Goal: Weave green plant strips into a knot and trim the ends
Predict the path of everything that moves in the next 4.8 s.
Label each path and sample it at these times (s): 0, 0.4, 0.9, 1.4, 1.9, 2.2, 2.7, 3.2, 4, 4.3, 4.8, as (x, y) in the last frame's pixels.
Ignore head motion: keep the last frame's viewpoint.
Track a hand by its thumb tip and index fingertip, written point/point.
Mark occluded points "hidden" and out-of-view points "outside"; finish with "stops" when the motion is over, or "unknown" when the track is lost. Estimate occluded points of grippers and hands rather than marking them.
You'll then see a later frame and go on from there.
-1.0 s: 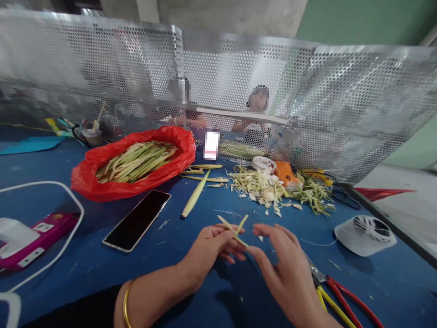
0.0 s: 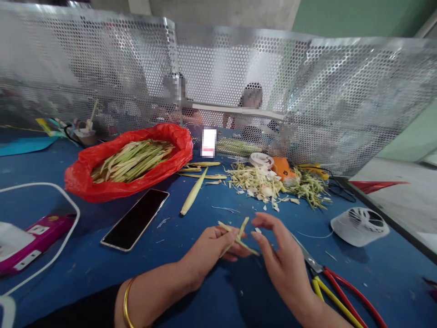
woven cross of green strips: (238, 239) (239, 228) (237, 234) (241, 250) (244, 256) (232, 259) (237, 233) (237, 241) (230, 229) (221, 215) (229, 234)
left hand: (244, 234)/(248, 239) (244, 233)/(247, 222) (243, 234)/(245, 229) (251, 244)/(252, 253) (253, 260)/(252, 271) (241, 275)/(249, 284) (234, 219)/(248, 230) (248, 240)/(245, 241) (234, 221)/(236, 224) (227, 211)/(226, 210) (237, 234)/(238, 232)
right hand: (259, 234)/(254, 231) (232, 249)/(228, 257) (234, 253)/(241, 275) (245, 235)/(248, 245) (248, 240)/(242, 236) (244, 252)/(234, 264) (263, 225)/(257, 221) (249, 240)/(248, 250) (247, 243)/(234, 220) (249, 241)/(242, 226) (243, 238)/(244, 247)

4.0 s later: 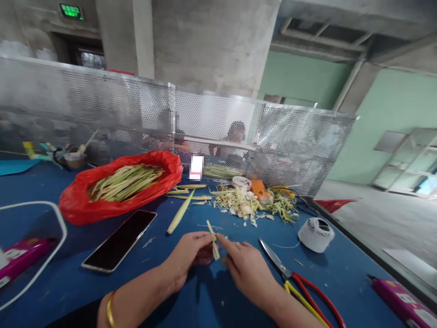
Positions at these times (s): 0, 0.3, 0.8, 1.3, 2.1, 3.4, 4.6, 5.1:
woven cross of green strips: (214, 240) (205, 228) (213, 250) (214, 246) (212, 245) (206, 260) stops
left hand: (218, 231)/(219, 237) (211, 222)/(211, 224) (220, 244)/(222, 245) (217, 247)/(220, 239) (215, 236)/(218, 233) (206, 230)/(208, 229) (230, 231)/(228, 237) (221, 223)/(217, 231)
right hand: (229, 252)/(218, 232) (231, 250)/(224, 237) (226, 250)/(227, 259) (220, 260)/(222, 268) (226, 260)/(224, 267) (239, 186)/(238, 180) (230, 247)/(229, 260) (230, 259)/(227, 265)

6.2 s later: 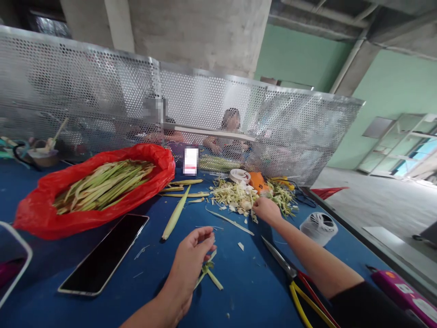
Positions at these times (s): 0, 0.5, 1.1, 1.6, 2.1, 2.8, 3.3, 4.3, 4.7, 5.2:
short pale yellow strip: hidden hidden hidden hidden (233, 168) (227, 230) (229, 223) hidden hidden (247, 221)
left hand: (215, 233)/(215, 230) (219, 235)/(217, 234) (218, 238)/(218, 236) (215, 238)/(217, 236) (215, 237)/(216, 236) (235, 249)/(228, 250) (223, 239)/(223, 244) (220, 245)/(223, 245) (222, 246)/(224, 247) (223, 251)/(227, 251)
right hand: (253, 208)/(255, 203) (251, 203)/(252, 201) (245, 202)/(245, 199) (224, 190)/(224, 184) (240, 169)/(235, 168) (226, 217)/(227, 219) (227, 227)/(227, 236) (233, 202)/(234, 189) (237, 215)/(226, 210) (232, 198)/(232, 197)

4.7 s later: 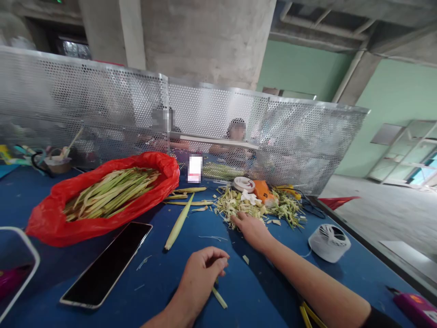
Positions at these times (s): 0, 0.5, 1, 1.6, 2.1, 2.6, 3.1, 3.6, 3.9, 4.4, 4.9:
wide tapered yellow-green leaf strip: (197, 203) (197, 203) (197, 203) (197, 203) (197, 203) (201, 213) (207, 229) (218, 258) (226, 259) (226, 256) (217, 258)
left hand: (227, 258)/(229, 260) (228, 264)/(232, 264) (227, 265)/(232, 266) (226, 265)/(233, 265) (224, 265)/(232, 264) (219, 255)/(227, 254) (196, 229)/(193, 220) (226, 249)/(226, 257) (231, 255)/(231, 259) (228, 248)/(226, 254) (226, 250)/(224, 257)
right hand: (242, 225)/(231, 219) (236, 207)/(237, 206) (231, 196)/(234, 193) (223, 224)/(220, 219) (205, 203)/(206, 196) unknown

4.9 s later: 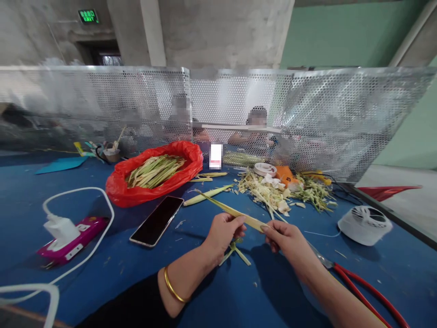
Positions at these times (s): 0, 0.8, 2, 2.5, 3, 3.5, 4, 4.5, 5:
wide tapered yellow-green leaf strip: (239, 215) (259, 215) hidden (224, 180) stops
narrow yellow-green leaf strip: hidden hidden hidden (239, 162) (287, 207) (290, 214) (230, 177) (217, 178) (217, 178)
thick pale green shoot with dark base: (206, 195) (206, 195) (206, 195) (206, 195) (206, 195) (206, 195) (206, 195) (211, 194) (220, 172)
left hand: (246, 215)/(245, 222) (258, 210)/(256, 216) unknown
right hand: (259, 224)/(266, 238) (271, 216)/(270, 221) (272, 212)/(270, 213) (275, 211)/(272, 213) (276, 208)/(275, 217) (280, 209)/(282, 220) (275, 208)/(268, 213) (264, 216)/(261, 218) (260, 222)/(258, 223)

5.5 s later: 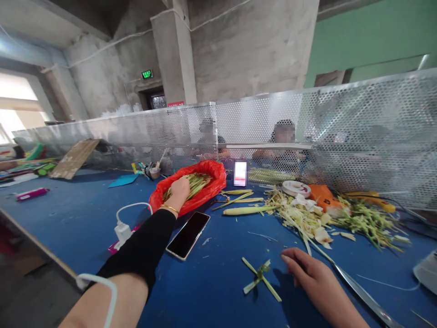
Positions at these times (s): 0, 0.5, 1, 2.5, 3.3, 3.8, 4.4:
long yellow-green shoot: hidden (196, 161) (283, 228) (275, 226) (297, 240) (299, 241) (299, 250)
left hand: (193, 181)/(189, 177) (190, 142)/(193, 143) (269, 195)/(270, 198) (286, 249)/(287, 247) (296, 255)/(297, 261) (293, 257)/(296, 261) (294, 252)/(298, 256)
right hand: (281, 256)/(281, 261) (281, 257)/(280, 262) (293, 251)/(294, 257) (290, 250)/(291, 257) (299, 248)/(298, 256) stops

